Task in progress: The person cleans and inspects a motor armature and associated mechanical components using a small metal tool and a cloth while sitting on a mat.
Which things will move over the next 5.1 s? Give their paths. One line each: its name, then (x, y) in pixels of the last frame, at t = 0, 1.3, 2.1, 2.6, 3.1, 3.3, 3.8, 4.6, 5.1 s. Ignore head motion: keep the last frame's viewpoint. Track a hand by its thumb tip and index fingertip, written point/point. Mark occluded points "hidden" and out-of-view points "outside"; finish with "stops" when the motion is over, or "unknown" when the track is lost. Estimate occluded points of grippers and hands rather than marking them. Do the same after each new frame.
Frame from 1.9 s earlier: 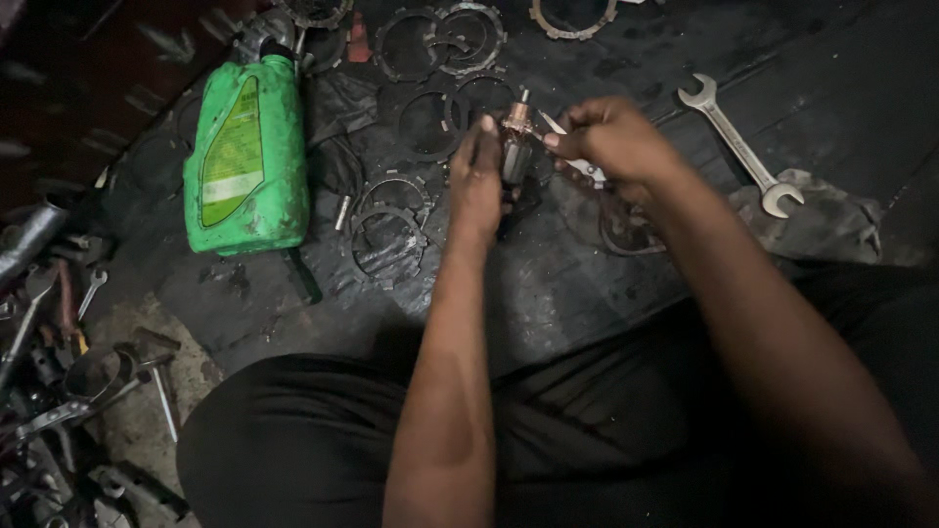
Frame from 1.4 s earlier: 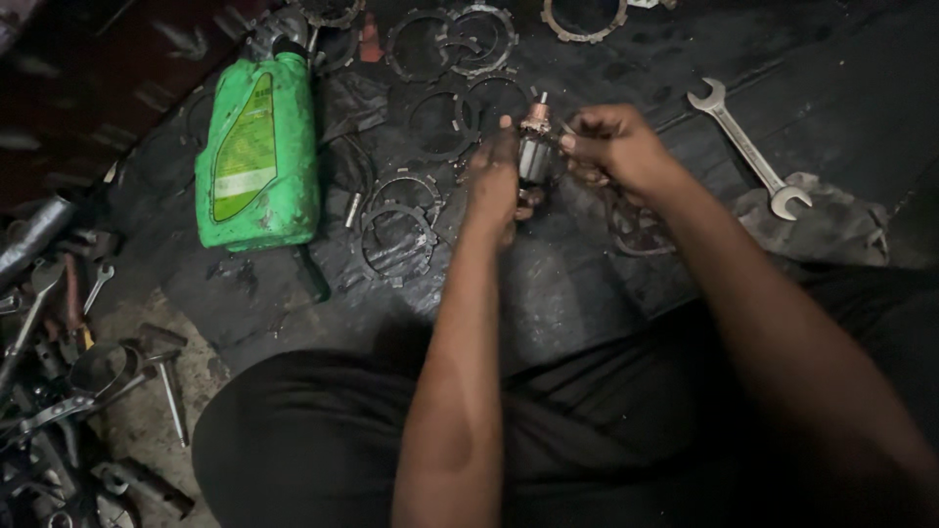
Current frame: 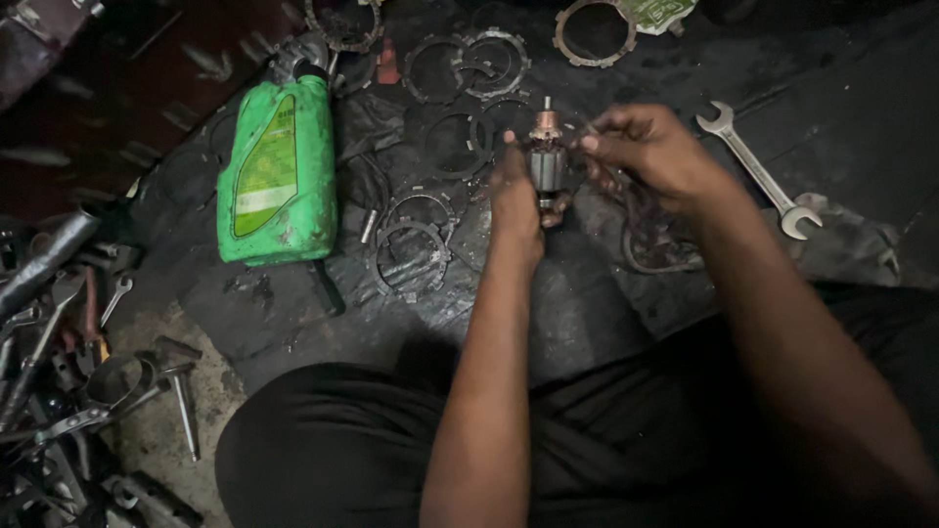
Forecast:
motor armature with copper commutator: (547, 158) (543, 157) (558, 149) (589, 155) (563, 149) (560, 157) (562, 159) (561, 148) (564, 151)
small metal scissors: (612, 164) (581, 156) (598, 145) (676, 126) (615, 122) (614, 133) (603, 132) (618, 177) (625, 191)
left hand: (509, 137)/(548, 154) (517, 137)/(535, 133) (528, 129)/(553, 134) (549, 138)/(590, 141) (529, 134)/(567, 143) (525, 149)/(551, 138) (537, 138)/(556, 128) (561, 136)/(557, 122) (568, 139)/(556, 123)
right hand: (587, 144)/(584, 144) (569, 150)/(591, 143) (589, 142)/(598, 132) (705, 98)/(671, 117) (625, 84)/(624, 105) (611, 99)/(620, 107) (592, 113)/(602, 111) (594, 141)/(595, 136) (596, 144)/(594, 138)

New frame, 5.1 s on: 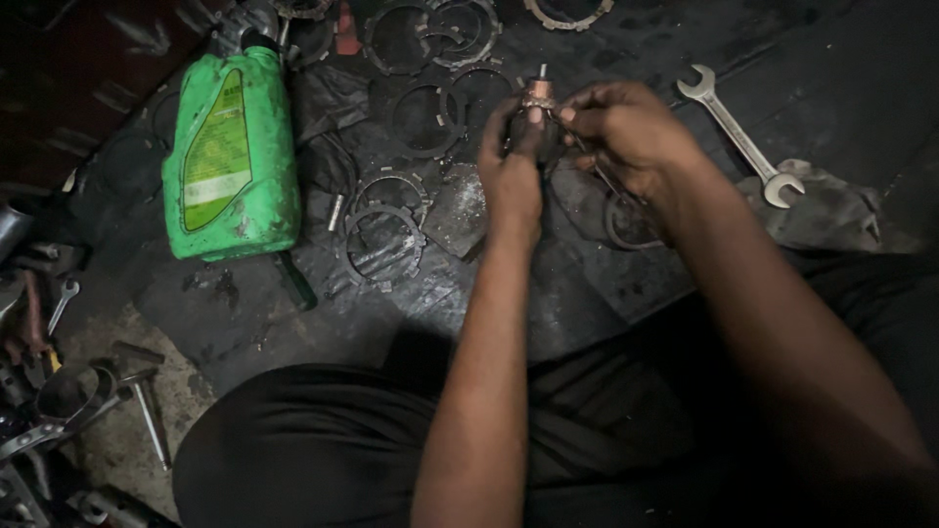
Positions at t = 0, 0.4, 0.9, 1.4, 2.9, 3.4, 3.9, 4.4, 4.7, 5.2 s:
motor armature with copper commutator: (534, 126) (537, 128) (546, 128) (563, 132) (527, 135) (509, 134) (500, 129) (512, 130) (520, 133) (520, 137)
small metal scissors: (600, 166) (603, 167) (586, 142) (604, 138) (587, 136) (579, 129) (562, 157) (553, 151) (556, 145) (557, 145)
left hand: (537, 114)/(524, 96) (538, 119)/(522, 99) (552, 115)/(525, 99) (560, 128)/(556, 121) (496, 124)/(512, 122) (482, 123)/(499, 119) (474, 123)/(488, 119) (493, 121)/(498, 109) (505, 123)/(503, 108) (505, 127)/(509, 117)
right hand: (567, 117)/(565, 111) (567, 116)/(567, 112) (575, 105)/(579, 104) (647, 84)/(617, 117) (585, 111)/(597, 101) (575, 104)/(566, 109) (551, 158)/(556, 126) (544, 141)/(543, 124) (549, 133)/(553, 123) (554, 133)/(556, 122)

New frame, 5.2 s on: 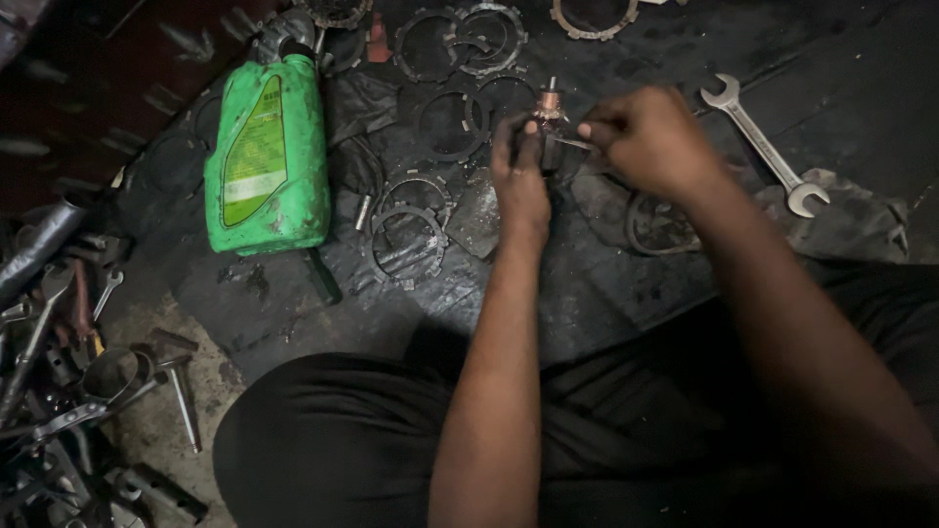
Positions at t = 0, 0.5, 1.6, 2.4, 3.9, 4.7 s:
motor armature with copper commutator: (546, 136) (550, 138) (607, 129) (604, 146) (549, 144) (555, 148)
small metal scissors: (582, 144) (583, 144) hidden hidden (604, 109) (610, 104)
left hand: (531, 126)/(536, 117) (540, 130)/(541, 120) (594, 117)/(586, 110) (566, 112)/(601, 149) (508, 109)/(551, 122) (521, 111)/(568, 129)
right hand: (580, 132)/(583, 122) (578, 133)/(588, 131) (638, 86)/(629, 106) (656, 100)/(643, 128) (604, 100)/(608, 87) (614, 102)/(620, 89)

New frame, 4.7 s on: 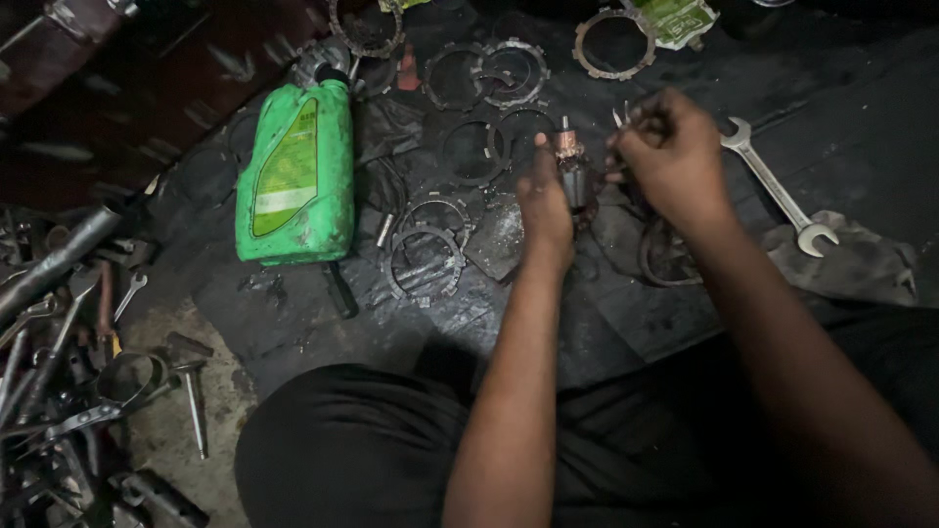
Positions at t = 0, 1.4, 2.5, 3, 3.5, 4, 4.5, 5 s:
motor armature with copper commutator: (571, 173) (550, 162) (565, 162) (550, 172) (524, 109) stops
small metal scissors: (624, 135) (612, 143) (614, 144) (648, 131) (629, 140) (623, 140) (606, 151) (580, 167)
left hand: (540, 138)/(583, 156) (594, 145)/(576, 134) (596, 149)/(581, 158) (609, 160)/(575, 134) (636, 163)/(645, 163) (632, 151)/(629, 154) (587, 137)/(584, 148) (562, 154)/(559, 176)
right hand: (628, 133)/(633, 122) (604, 164)/(604, 103) (613, 151)/(601, 108) (643, 120)/(659, 86) (645, 111)/(634, 107) (633, 125)/(641, 115) (629, 128)/(626, 127) (614, 137)/(621, 135)

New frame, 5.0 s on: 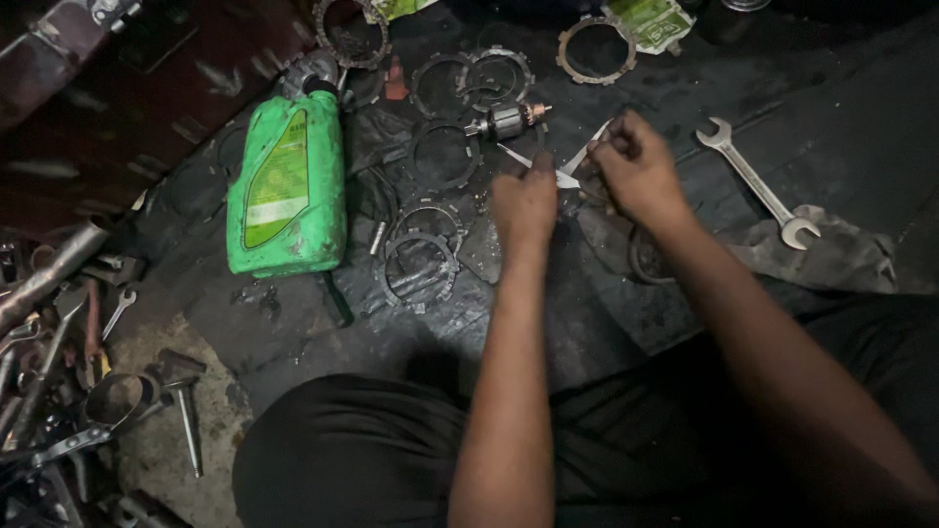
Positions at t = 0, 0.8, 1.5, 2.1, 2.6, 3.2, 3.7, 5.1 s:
motor armature with copper commutator: (508, 122) (508, 122) (488, 164) (530, 198) (566, 200) (576, 208) (579, 194) (540, 201)
small metal scissors: (562, 175) (597, 178) (566, 222) (614, 253) (592, 269) (600, 263) (598, 249) (628, 141)
left hand: (544, 163)/(542, 184) (474, 135)/(465, 157) (496, 191)/(465, 131) (560, 214)/(501, 159) (564, 223)/(552, 168) (559, 236)/(547, 179) (587, 225)/(563, 175) (566, 210)/(526, 188)
right hand: (593, 144)/(600, 143) (619, 156)/(633, 174) (580, 200)/(589, 204) (637, 227)/(650, 224) (599, 230)/(609, 237) (595, 226)/(606, 236) (602, 203)/(613, 200) (628, 168)/(684, 68)

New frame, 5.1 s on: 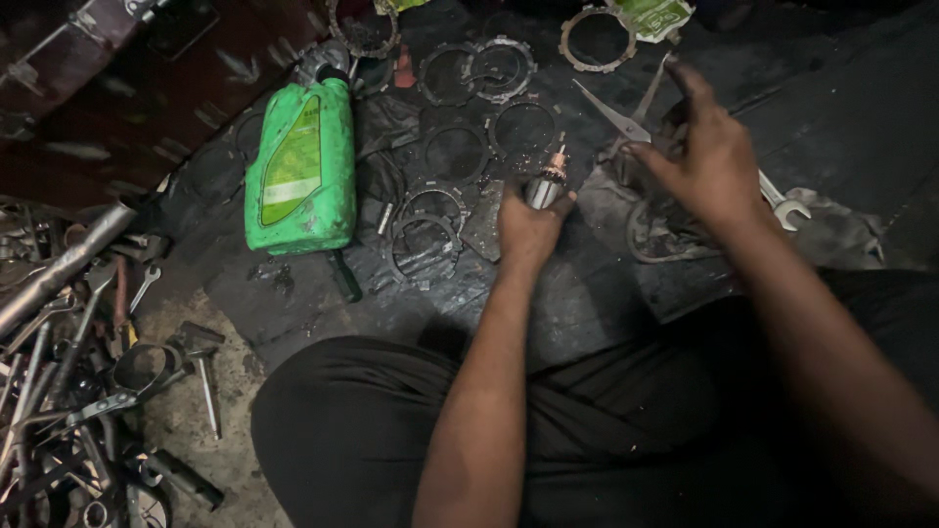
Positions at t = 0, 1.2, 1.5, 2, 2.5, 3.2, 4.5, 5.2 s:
small metal scissors: (629, 128) (677, 123) (640, 147) (633, 153) (623, 159) (591, 204) (588, 208) (585, 197)
left hand: (572, 196)/(535, 176) (567, 195)/(537, 180) (570, 196)/(549, 183) (567, 184)/(555, 179) (555, 178)/(557, 183) (552, 176)/(566, 177) (553, 172)/(549, 167) (515, 165)/(546, 161)
right hand: (630, 154)/(681, 58) (651, 129)/(631, 153) (620, 155)/(604, 162) (612, 164)/(604, 158) (605, 172)/(597, 161) (599, 209)/(579, 183) (592, 207)/(588, 201) (593, 203)/(601, 228)

